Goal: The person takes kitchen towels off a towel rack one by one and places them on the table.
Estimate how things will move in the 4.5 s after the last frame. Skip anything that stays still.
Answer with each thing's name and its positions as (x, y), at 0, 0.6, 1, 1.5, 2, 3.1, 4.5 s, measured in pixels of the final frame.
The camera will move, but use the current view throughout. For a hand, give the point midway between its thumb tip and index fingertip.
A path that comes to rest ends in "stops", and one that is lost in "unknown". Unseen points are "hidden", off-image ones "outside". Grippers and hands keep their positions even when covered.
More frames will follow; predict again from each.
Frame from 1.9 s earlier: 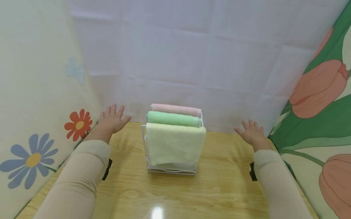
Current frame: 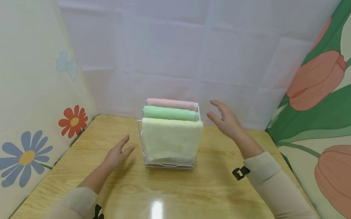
yellow kitchen towel: (171, 140) (171, 140) (171, 140) (171, 140) (171, 140) (169, 139) (171, 129)
left hand: (121, 139) (125, 153) (131, 158) (135, 162) stops
right hand: (198, 107) (186, 110) (180, 113) (172, 117) (163, 121) (157, 124) (162, 111)

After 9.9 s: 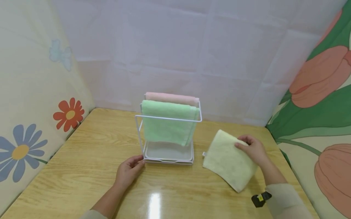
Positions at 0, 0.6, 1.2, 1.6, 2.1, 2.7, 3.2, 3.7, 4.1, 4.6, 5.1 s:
yellow kitchen towel: (231, 160) (231, 163) (230, 165) (231, 165) (231, 164) (233, 163) (238, 158) (242, 156) (242, 156) (244, 153) (252, 147)
right hand: (224, 140) (227, 145) (229, 150) (230, 151) (227, 150) (214, 158) (219, 158) (221, 155) (209, 159) (212, 157) (222, 152)

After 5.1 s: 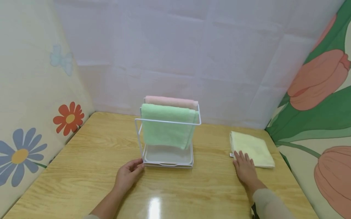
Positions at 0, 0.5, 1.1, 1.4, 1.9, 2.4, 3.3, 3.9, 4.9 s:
yellow kitchen towel: (251, 150) (257, 145) stops
right hand: (222, 155) (232, 153) (232, 150) (226, 143) (216, 125) (203, 107) (170, 102) (154, 106) (156, 111)

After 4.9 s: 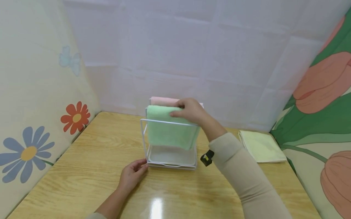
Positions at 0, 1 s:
green kitchen towel: (172, 127) (174, 116)
right hand: (160, 112) (162, 99)

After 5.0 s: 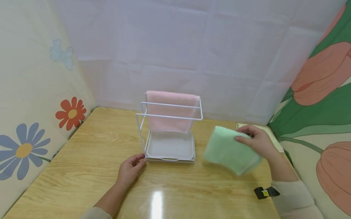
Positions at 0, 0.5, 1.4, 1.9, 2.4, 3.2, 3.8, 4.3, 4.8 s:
green kitchen towel: (233, 150) (225, 161) (223, 160) (221, 166) (222, 165) (222, 165) (223, 165) (223, 163) (223, 156)
right hand: (223, 134) (216, 145) (214, 139) (212, 145) (215, 144) (216, 144) (210, 151) (204, 158) (204, 155)

